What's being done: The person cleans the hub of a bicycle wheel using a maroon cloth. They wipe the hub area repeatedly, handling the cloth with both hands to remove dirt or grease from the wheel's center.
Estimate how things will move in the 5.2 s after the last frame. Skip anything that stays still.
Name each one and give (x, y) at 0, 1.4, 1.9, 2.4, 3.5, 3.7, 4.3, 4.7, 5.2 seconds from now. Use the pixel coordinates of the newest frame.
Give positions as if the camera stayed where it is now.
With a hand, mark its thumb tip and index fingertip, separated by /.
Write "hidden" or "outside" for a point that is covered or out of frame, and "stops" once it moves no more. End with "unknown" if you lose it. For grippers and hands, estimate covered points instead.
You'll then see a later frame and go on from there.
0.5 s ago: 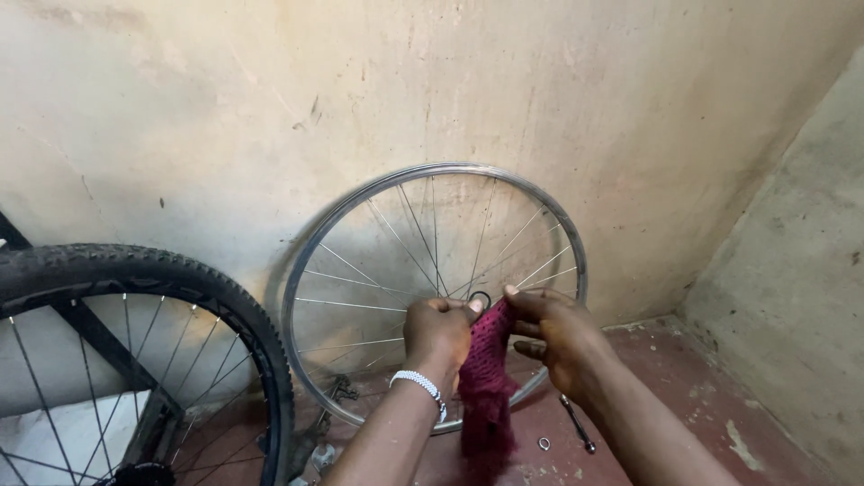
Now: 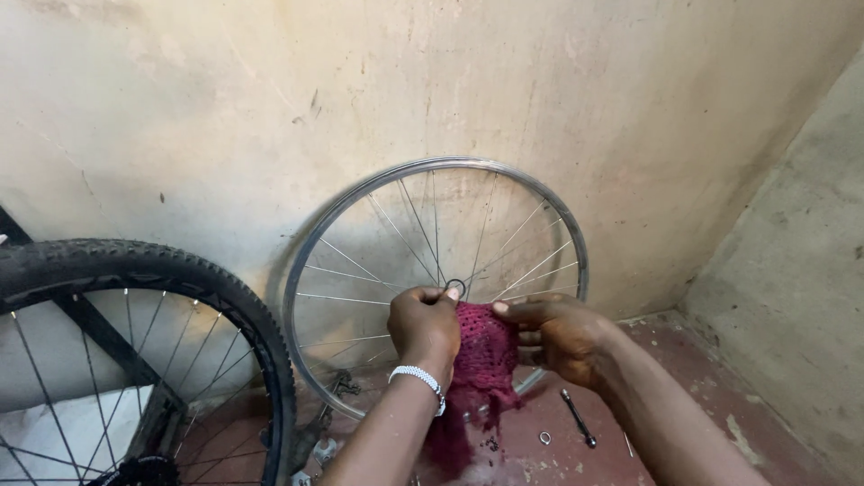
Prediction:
maroon knitted cloth: (479, 371) (484, 381) (502, 396) (504, 399) (510, 400) (505, 402) (499, 409) (505, 409) (495, 406)
small metal ring: (455, 289) (479, 303) (488, 308) (488, 315) (492, 315) (492, 321) (493, 331) (491, 324) (490, 324)
left hand: (454, 297)/(448, 298) (481, 316)/(476, 304) (482, 318)/(482, 307) (479, 329)/(487, 313) (494, 332)/(489, 314) (487, 333)/(490, 317) (488, 338)/(488, 323) (487, 338)/(486, 321) (483, 333)/(490, 317)
right hand: (489, 314)/(499, 315) (487, 314)/(488, 306) (505, 315)/(508, 311) (498, 314)/(496, 307) (507, 317)/(510, 318) (502, 321)/(503, 317) stops

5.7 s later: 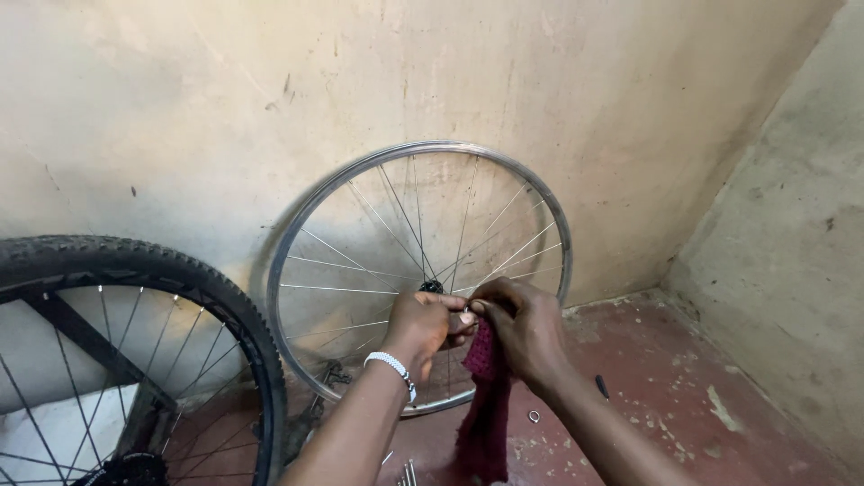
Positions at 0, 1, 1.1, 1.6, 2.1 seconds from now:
maroon knitted cloth: (487, 392) (474, 366) (475, 365) (452, 359) (465, 369)
small metal ring: (467, 308) (443, 313) (441, 316) (440, 278) (454, 284)
left hand: (463, 321)/(463, 303) (439, 308)/(442, 316) (428, 327)/(445, 321) (440, 279)/(439, 284) (446, 290)/(442, 286)
right hand: (481, 309)/(473, 298) (486, 288)/(488, 280) (496, 288)/(488, 282) (471, 320)/(470, 312) (479, 319)/(472, 313)

